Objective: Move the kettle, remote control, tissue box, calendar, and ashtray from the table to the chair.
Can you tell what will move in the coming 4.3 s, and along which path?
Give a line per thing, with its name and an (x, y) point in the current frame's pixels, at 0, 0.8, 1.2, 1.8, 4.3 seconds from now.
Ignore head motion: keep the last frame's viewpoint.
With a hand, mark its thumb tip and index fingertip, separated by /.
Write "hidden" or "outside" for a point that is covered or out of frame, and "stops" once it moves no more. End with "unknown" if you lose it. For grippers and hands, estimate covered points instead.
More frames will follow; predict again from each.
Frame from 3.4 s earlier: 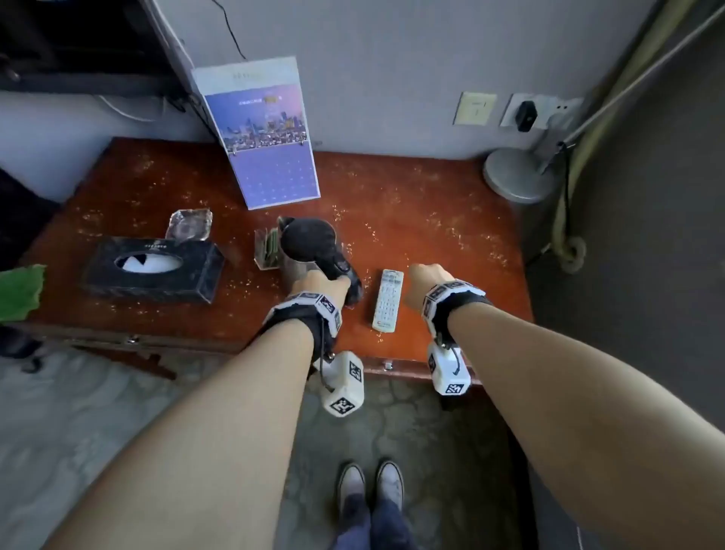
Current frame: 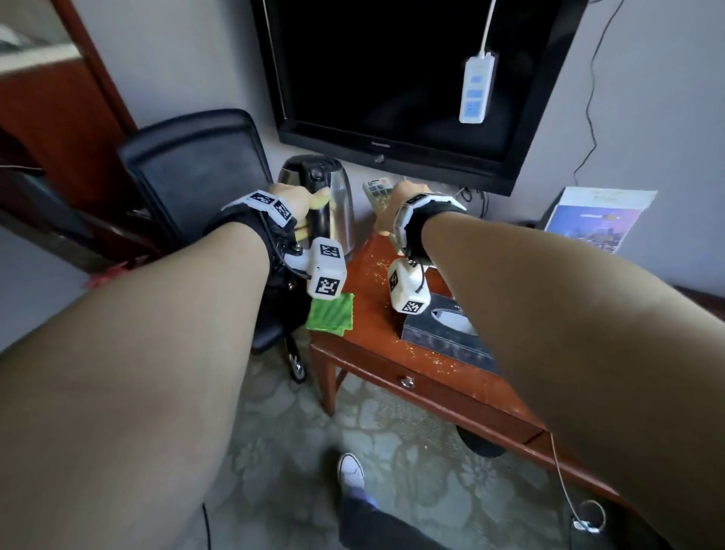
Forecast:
steel electric kettle: (322, 204) (232, 171) (232, 183) (251, 218) (281, 226)
white remote control: (379, 195) (269, 166) (263, 188) (281, 227) (312, 263)
left hand: (317, 192)/(306, 198) (228, 159)/(226, 169) (225, 173)/(220, 182) (242, 214)/(239, 218) (266, 260)/(263, 261)
right hand: (384, 224)/(393, 209) (266, 179)/(274, 170) (248, 193)/(262, 189) (263, 222)/(276, 222) (301, 257)/(307, 249)

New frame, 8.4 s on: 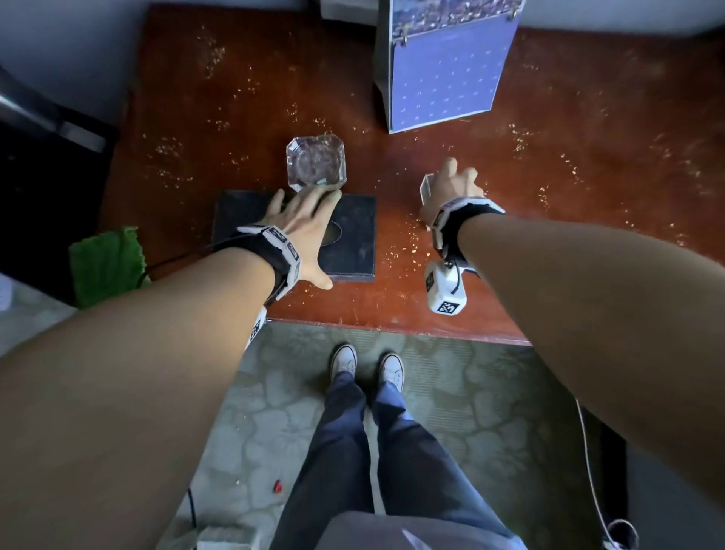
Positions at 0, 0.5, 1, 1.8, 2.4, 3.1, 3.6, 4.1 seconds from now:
black tissue box: (297, 235) (296, 234) (333, 139) (129, 57) outside outside outside outside
clear holder with green packets: (429, 193) (426, 194) (441, 113) (325, 31) outside outside outside outside
left hand: (327, 292)/(333, 194) (325, 284)/(335, 187) (340, 205)/(334, 67) (148, 162)/outside outside outside outside outside
right hand: (427, 200)/(448, 178) (435, 181)/(444, 177) (443, 98)/(449, 59) (312, 21)/outside outside outside outside outside

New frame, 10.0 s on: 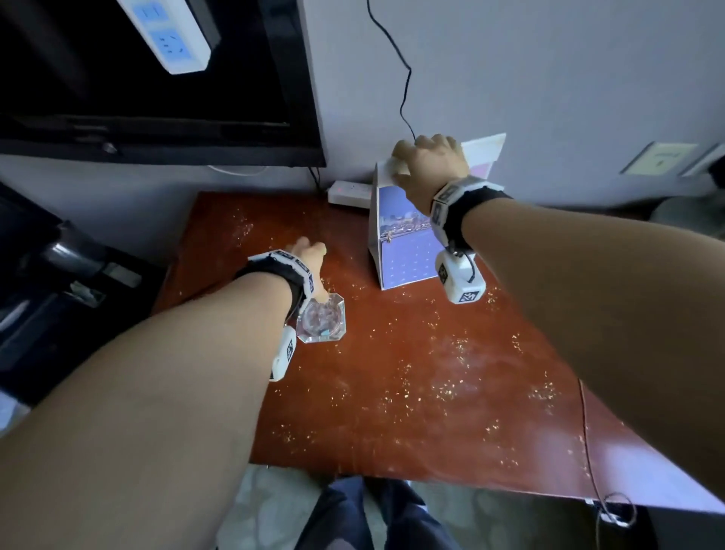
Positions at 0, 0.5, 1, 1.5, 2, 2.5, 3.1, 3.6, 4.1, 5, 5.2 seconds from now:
purple desk calendar: (417, 221) (420, 214) (419, 214) (419, 215) (431, 233) (420, 213) (349, 306) (55, 366) outside outside outside
glass ashtray: (322, 319) (322, 319) (328, 318) (336, 309) (339, 259) (304, 202) (90, 288) outside outside outside outside
left hand: (324, 297)/(316, 253) (328, 341)/(327, 312) (321, 332)/(330, 289) (332, 341)/(330, 289) (329, 302)/(325, 236) (274, 253)/(274, 176) (66, 409)/outside unknown
right hand: (400, 171)/(402, 156) (402, 178)/(404, 153) (400, 183)/(404, 151) (410, 182)/(408, 159) (449, 178)/(427, 169) (447, 118)/(420, 94) (367, 202)/(323, 145) unknown

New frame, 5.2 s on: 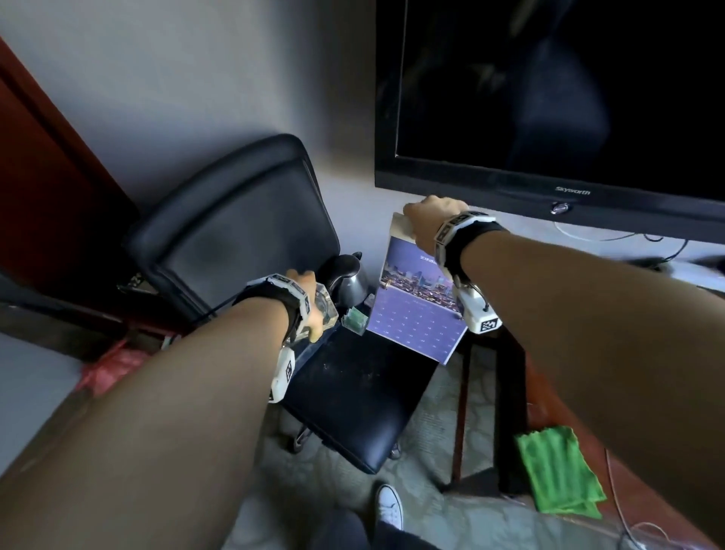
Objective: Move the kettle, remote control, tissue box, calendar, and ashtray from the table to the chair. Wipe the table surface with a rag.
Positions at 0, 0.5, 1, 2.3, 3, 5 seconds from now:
purple desk calendar: (419, 290) (401, 328) (392, 326) (389, 316) stops
glass ashtray: (322, 310) (328, 341) (331, 359) (327, 363) (337, 370) hidden
left hand: (318, 346)/(310, 296) (318, 361)/(321, 326) (320, 376)/(327, 347) (315, 382)/(323, 350) (341, 392)/(335, 357) (385, 345)/(381, 348)
right hand: (429, 230)/(421, 221) (408, 292)/(403, 282) (399, 297)/(395, 288) (370, 318)/(364, 305) (347, 375)/(345, 379) (415, 348)/(420, 349)

